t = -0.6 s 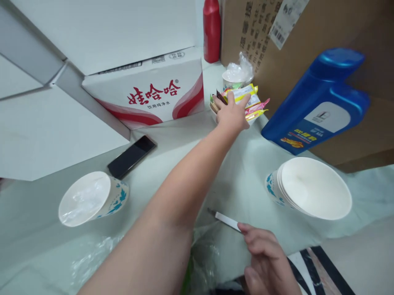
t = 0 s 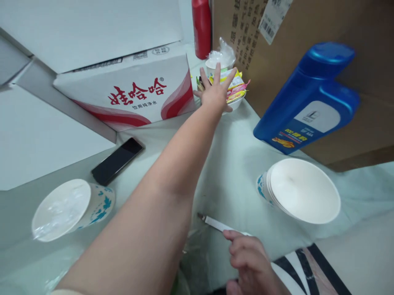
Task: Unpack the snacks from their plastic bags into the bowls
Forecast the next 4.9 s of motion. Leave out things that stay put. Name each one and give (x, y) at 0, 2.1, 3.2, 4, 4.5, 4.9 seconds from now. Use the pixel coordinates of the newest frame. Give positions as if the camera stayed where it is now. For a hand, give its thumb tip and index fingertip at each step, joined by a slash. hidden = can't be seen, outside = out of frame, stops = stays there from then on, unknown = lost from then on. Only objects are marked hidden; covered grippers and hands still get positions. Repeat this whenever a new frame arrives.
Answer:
white bowl of snack packets: (227, 90) hidden hidden hidden (222, 100) (222, 100)
pink plastic bowl: (219, 94) hidden hidden hidden (181, 168) (184, 167)
clear plastic wrap: (181, 268) (181, 268) (181, 268) (181, 268) (181, 268) (164, 256)
left hand: (229, 116)/(234, 73) outside outside outside outside/(57, 272) (81, 281)/(89, 264)
right hand: (227, 282)/(227, 274) outside unknown

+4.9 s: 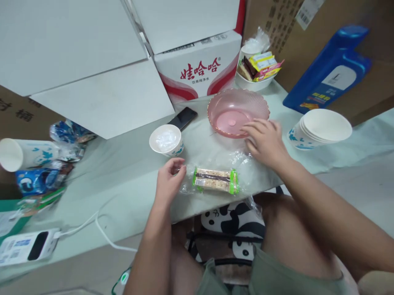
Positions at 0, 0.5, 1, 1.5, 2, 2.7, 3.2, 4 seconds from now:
green-edged wafer packet: (215, 180) (215, 180) (215, 178) (214, 179) (213, 181) (218, 179) (211, 175) (220, 173)
clear plastic wrap: (219, 176) (212, 175) (213, 173) (212, 176) (210, 178) (214, 177) (201, 174) (217, 171)
left hand: (186, 167)/(184, 164) (175, 168)/(176, 168) (190, 171)/(189, 172) (189, 173)/(191, 174) (187, 184)/(184, 176) (206, 190)/(215, 178) (188, 176)/(169, 163) (221, 184)/(223, 178)
right hand: (248, 141)/(238, 136) (244, 172)/(238, 168) (241, 168)/(235, 151) (238, 163)/(230, 156) (240, 173)/(239, 178) (235, 188)/(235, 165) (241, 178)/(232, 178) (238, 175)/(230, 171)

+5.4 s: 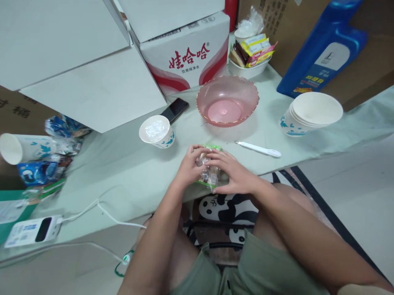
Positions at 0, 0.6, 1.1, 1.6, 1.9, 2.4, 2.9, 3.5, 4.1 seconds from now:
green-edged wafer packet: (211, 168) (210, 165) (211, 162) (200, 155) (200, 155) (200, 156) (214, 164) stops
clear plastic wrap: (209, 168) (209, 163) (211, 160) (199, 154) (199, 154) (200, 154) (211, 162) (225, 161) (217, 168)
white utility knife: (259, 149) (259, 149) (259, 149) (262, 143) (222, 149) (219, 166) (259, 146) (256, 153) (256, 153)
left hand: (210, 164)/(212, 153) (214, 176)/(212, 154) (215, 162)/(212, 155) (200, 152)/(190, 145) (201, 149)/(186, 144) (202, 150)/(187, 147) (197, 152)/(190, 150) (175, 152)/(174, 158) (186, 163)/(188, 167)
right hand: (212, 189)/(203, 165) (208, 164)/(212, 152) (218, 160)/(216, 151) (263, 151)/(263, 149) (226, 159)/(223, 164) (222, 174)/(229, 185) (264, 148)/(264, 143) (257, 149)/(253, 148) (231, 175)/(221, 163)

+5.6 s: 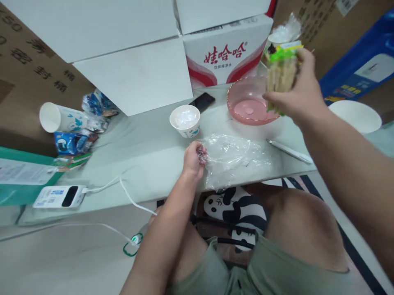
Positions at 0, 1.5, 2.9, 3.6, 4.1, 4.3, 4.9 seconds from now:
green-edged wafer packet: (282, 75) (258, 108) stops
clear plastic wrap: (234, 160) (237, 153) (248, 160) (245, 162) (247, 160) (250, 150) (237, 159)
left hand: (200, 145)/(197, 149) (182, 153)/(180, 153) (228, 166)/(218, 175) (217, 164)/(208, 173) (238, 153)/(232, 159) (235, 155)/(227, 157) (225, 155)/(226, 156)
right hand: (261, 98)/(284, 55) (298, 152)/(298, 158) (273, 137)/(275, 140) (250, 180)/(249, 183) (246, 158)/(247, 153) (261, 154)/(260, 154) (249, 157)/(247, 160)

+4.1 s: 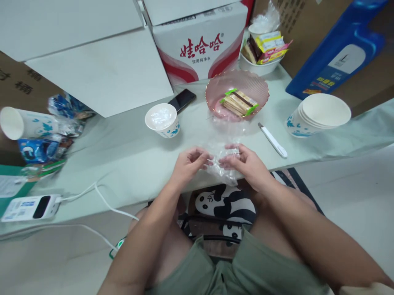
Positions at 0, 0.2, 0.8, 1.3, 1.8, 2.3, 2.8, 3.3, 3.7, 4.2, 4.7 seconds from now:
clear plastic wrap: (222, 160) (223, 150) (213, 160) (210, 161) (208, 162) (210, 153) (151, 109) hidden hidden hidden hidden
blue snack packet: (37, 151) (37, 151) (37, 151) (37, 151) (37, 151) (37, 151) (37, 151) (37, 151) (37, 151) (37, 151) (81, 153)
left hand: (212, 153)/(209, 160) (207, 157)/(203, 158) (199, 156)/(203, 157) (204, 154)/(197, 145) (199, 151)/(198, 152) (207, 156)/(203, 146) (142, 117)/(139, 105) unknown
right hand: (221, 158)/(224, 153) (234, 154)/(234, 153) (225, 156)/(224, 159) (217, 154)/(223, 138) (216, 153)/(218, 149) (212, 160)/(214, 144) (215, 149)/(213, 144) (211, 151)/(210, 152) (202, 156)/(206, 159) (74, 158)/(74, 154) unknown

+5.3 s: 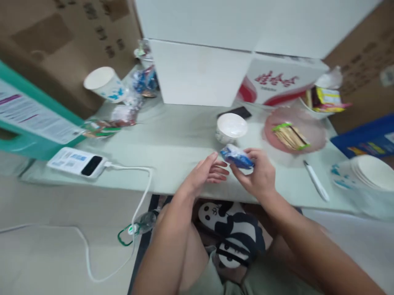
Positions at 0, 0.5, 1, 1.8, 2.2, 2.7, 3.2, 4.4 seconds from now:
white utility knife: (316, 181) (316, 174) (316, 165) (289, 172) (304, 169) (323, 170) stops
blue snack packet: (237, 157) (269, 155) (265, 157) (262, 155) (266, 152) (279, 164) (276, 166) (270, 173)
clear plastic wrap: (237, 156) (270, 156) (268, 159) (266, 157) (267, 151) (272, 160) (274, 164) (266, 180)
left hand: (219, 150)/(223, 165) (278, 161)/(258, 148) (269, 155)/(259, 145) (265, 162)/(259, 144) (268, 157)/(264, 151) (273, 145)/(260, 149) (248, 149)/(242, 144) (252, 165)/(240, 157)
right hand: (232, 164)/(244, 158) (306, 170)/(305, 166) (314, 169)/(308, 170) (296, 174)/(286, 171) (305, 173)/(303, 170) (282, 175)/(280, 165) (318, 177)/(315, 173) (287, 184)/(285, 180)

